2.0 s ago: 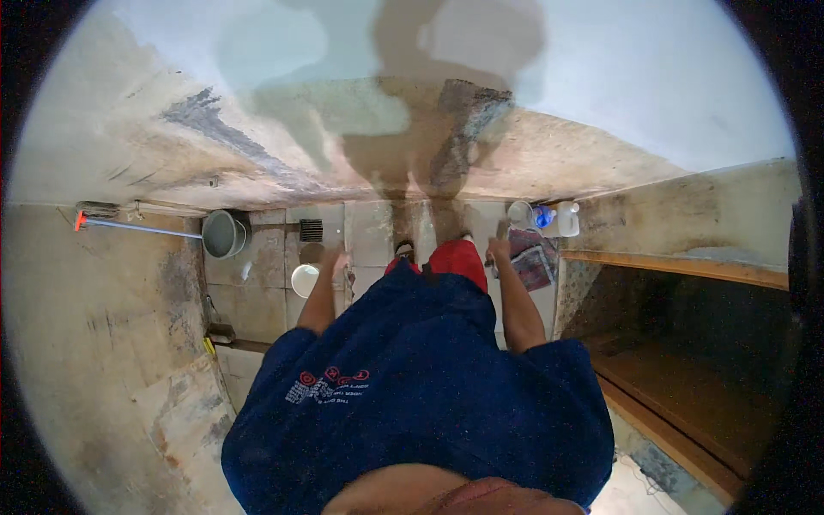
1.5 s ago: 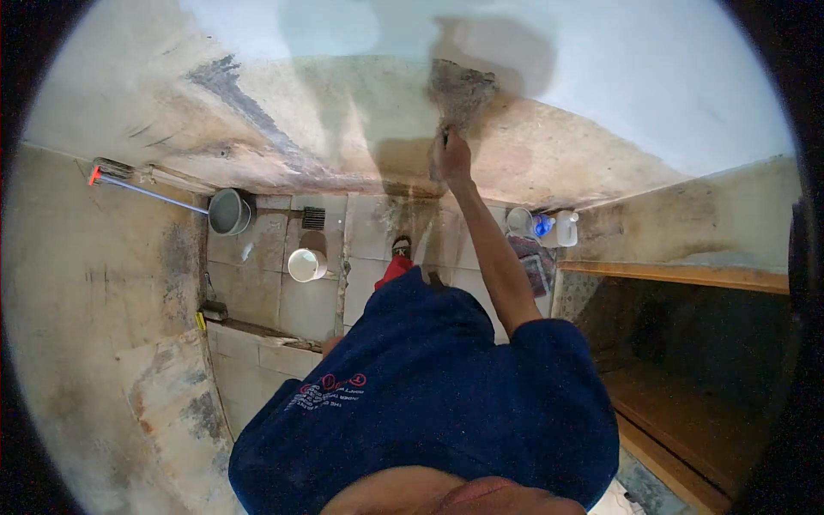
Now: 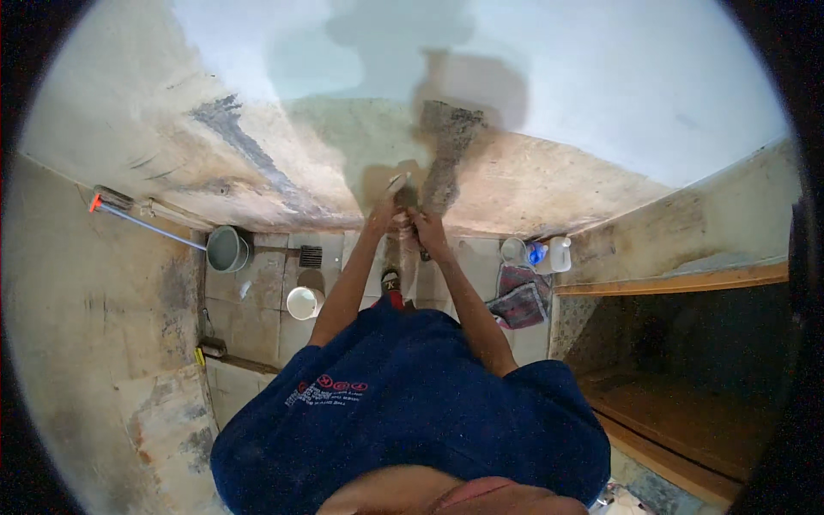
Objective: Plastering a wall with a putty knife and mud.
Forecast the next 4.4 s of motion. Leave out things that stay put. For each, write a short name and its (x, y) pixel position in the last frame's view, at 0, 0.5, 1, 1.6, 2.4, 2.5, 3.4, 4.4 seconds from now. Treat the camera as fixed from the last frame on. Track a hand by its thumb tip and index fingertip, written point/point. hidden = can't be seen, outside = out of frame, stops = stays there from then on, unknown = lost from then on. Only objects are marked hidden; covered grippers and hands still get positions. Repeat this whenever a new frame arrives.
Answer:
metal putty knife with dark handle: (413, 216) (417, 172) (411, 178) (413, 170) stops
left hand: (398, 182)/(407, 183) (419, 137)/(423, 148) (414, 140)/(418, 150) stops
right hand: (409, 207)/(407, 212) (415, 161)/(411, 177) (410, 162)/(404, 179) (413, 162)/(413, 155) stops

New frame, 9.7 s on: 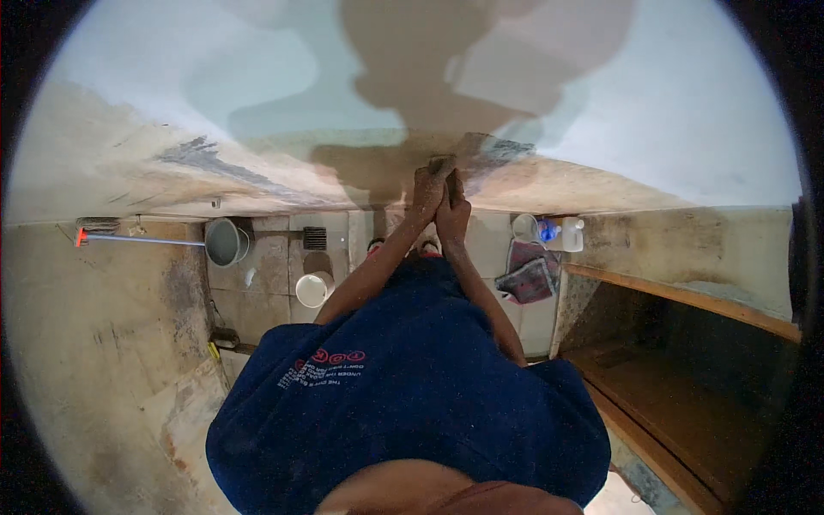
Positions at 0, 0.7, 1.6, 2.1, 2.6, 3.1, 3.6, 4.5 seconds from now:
metal putty knife with dark handle: (448, 188) (452, 178) (454, 180) (455, 176) (454, 179) (456, 176) stops
left hand: (454, 158)/(456, 162) (462, 147)/(462, 155) (462, 147)/(463, 159) (463, 144)/(464, 155) (466, 148)/(467, 159) (469, 147)/(468, 158) (466, 143)/(464, 153) (469, 143)/(470, 150)
right hand: (445, 179)/(454, 165) (450, 171)/(460, 154) (451, 171)/(459, 155) (451, 169)/(457, 154) (453, 171)/(460, 155) (454, 174)/(465, 156) (451, 172)/(460, 154) (454, 168)/(466, 151)

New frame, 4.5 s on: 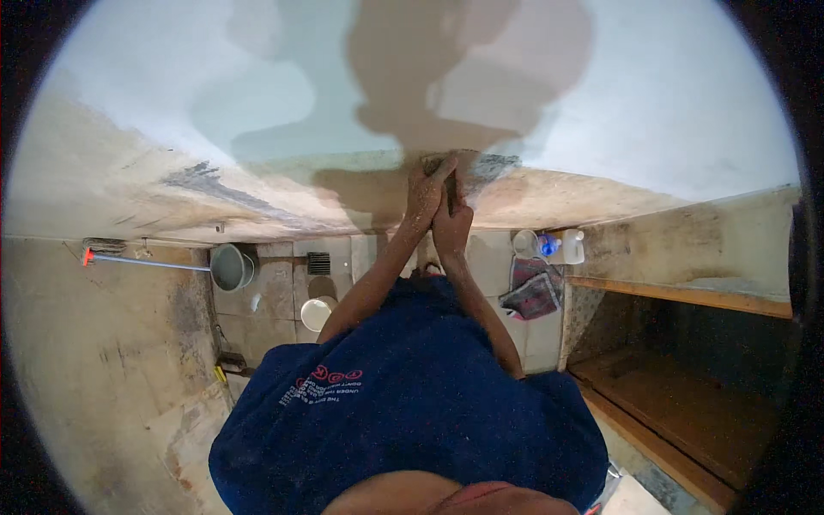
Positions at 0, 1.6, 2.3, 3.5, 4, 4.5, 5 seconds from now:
metal putty knife with dark handle: (447, 191) (440, 192) (446, 189) (451, 187) (484, 321) (471, 367) (445, 259)
left hand: (451, 158)/(454, 165) (446, 150)/(446, 165) (455, 152)/(453, 158) (347, 336)/(343, 339) (316, 333)/(321, 329) (345, 393)/(343, 395) (356, 252)/(363, 244)
right hand: (439, 185)/(450, 167) (434, 182)/(446, 163) (437, 181)/(442, 166) (446, 184)/(443, 210) (475, 309)/(476, 315) (465, 351)/(467, 365) (441, 247)/(440, 249)

